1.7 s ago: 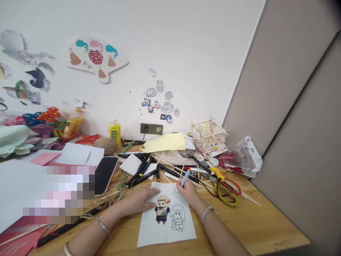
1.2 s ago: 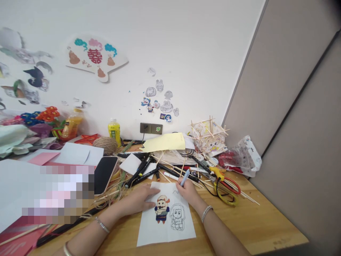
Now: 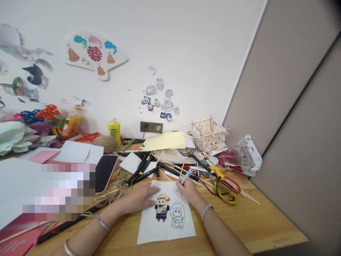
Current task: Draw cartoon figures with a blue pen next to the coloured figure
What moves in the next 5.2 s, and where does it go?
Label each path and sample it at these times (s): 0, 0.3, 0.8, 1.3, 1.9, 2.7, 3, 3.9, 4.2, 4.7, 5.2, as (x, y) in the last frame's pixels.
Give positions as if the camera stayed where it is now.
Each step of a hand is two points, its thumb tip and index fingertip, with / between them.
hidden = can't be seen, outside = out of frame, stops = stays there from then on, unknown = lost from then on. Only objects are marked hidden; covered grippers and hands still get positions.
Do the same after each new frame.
right hand: (177, 182)/(182, 187) (177, 182)/(182, 187) (178, 182)/(183, 187) (179, 177)/(178, 180) (176, 178)/(177, 175) (174, 181)/(178, 189) (175, 182)/(178, 190) (174, 183)/(178, 190) (175, 183)/(178, 189) (174, 183)/(177, 190) (175, 177)/(176, 184)

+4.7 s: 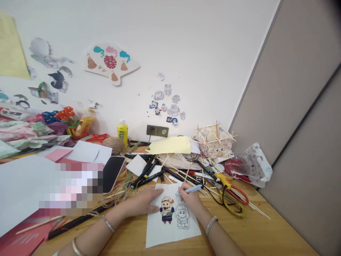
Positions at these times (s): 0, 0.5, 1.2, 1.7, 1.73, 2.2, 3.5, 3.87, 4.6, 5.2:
light blue pen: (191, 190) (191, 186) (189, 186) (188, 188) (188, 188) (187, 188) (189, 186) (189, 187) (195, 183) (193, 183)
left hand: (158, 211)/(164, 191) (158, 211)/(165, 192) (158, 211)/(164, 191) (158, 211)/(164, 192) (158, 211)/(164, 192) (158, 211)/(164, 191) (158, 211)/(165, 192) (158, 211)/(164, 192) (157, 210)/(165, 192) (158, 200)/(162, 189)
right hand: (179, 188)/(182, 195) (180, 183)/(180, 190) (179, 186)/(181, 194) (178, 187)/(179, 195) (178, 187)/(179, 196) (178, 187)/(180, 196) (181, 187)/(182, 194) (180, 186)/(182, 194) (187, 181)/(186, 188) (184, 178)/(183, 186)

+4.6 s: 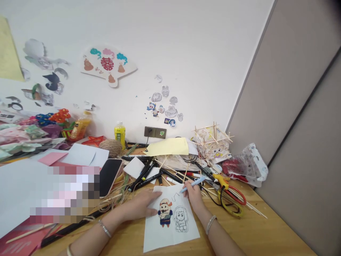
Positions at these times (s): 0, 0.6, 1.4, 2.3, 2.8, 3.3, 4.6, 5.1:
light blue pen: (193, 184) (191, 184) (188, 188) stops
left hand: (155, 213)/(163, 194) (156, 202)/(160, 191) (152, 205)/(161, 193) stops
right hand: (185, 182)/(185, 190) (182, 180)/(181, 188) (176, 189)/(181, 196) (176, 191)/(181, 197) (176, 191)/(181, 197) (177, 191)/(181, 198) (178, 192)/(184, 197) (178, 191)/(184, 197)

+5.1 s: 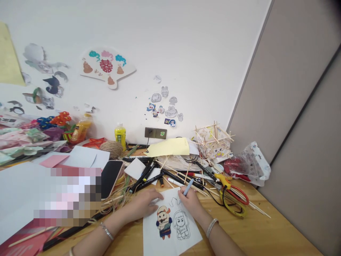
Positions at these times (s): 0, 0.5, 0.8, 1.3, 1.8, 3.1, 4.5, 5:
light blue pen: (188, 188) (188, 189) (188, 189) (189, 188) (188, 187) (188, 188) (193, 193) (190, 190)
left hand: (155, 207)/(163, 201) (155, 207)/(163, 201) (155, 207)/(163, 201) (156, 207)/(163, 201) (156, 207)/(163, 201) (156, 207)/(163, 201) (155, 207)/(164, 201) (157, 211)/(167, 192)
right hand: (179, 192)/(185, 197) (180, 192)/(186, 197) (180, 191)/(186, 197) (180, 190)/(186, 196) (181, 191)/(186, 196) (180, 189)/(186, 195) (181, 187)/(180, 188) (179, 186)/(179, 191)

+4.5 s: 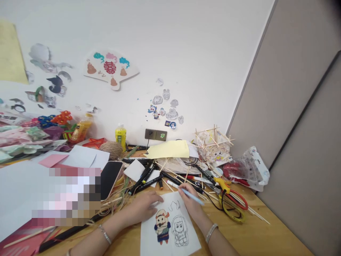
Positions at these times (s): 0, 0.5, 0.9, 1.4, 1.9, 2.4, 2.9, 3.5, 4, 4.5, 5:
light blue pen: (192, 196) (189, 194) (186, 194) (185, 195) (183, 197) (183, 197) (181, 197) (182, 196) (197, 189) (189, 194) (185, 195)
white paper with cartoon figures: (168, 225) (168, 229) (169, 232) (168, 232) (169, 232) (169, 231) (169, 231) (169, 231) (169, 230) (169, 232) (170, 233)
left hand: (154, 210)/(163, 204) (156, 214)/(166, 195) (158, 214)/(165, 198) (158, 214)/(165, 198) (157, 214)/(165, 198) (158, 215)/(165, 198) (157, 214)/(165, 198) (157, 214)/(165, 198) (157, 214)/(164, 198) (158, 218)/(167, 199) (159, 217)/(166, 200)
right hand: (180, 189)/(179, 191) (178, 189)/(179, 194) (176, 190)/(179, 199) (175, 194)/(178, 203) (173, 198)/(177, 206) (173, 198)/(176, 207) (173, 198)/(176, 207) (174, 198)/(178, 207) (187, 182)/(185, 187) (177, 188)/(177, 195) (172, 196)/(177, 204)

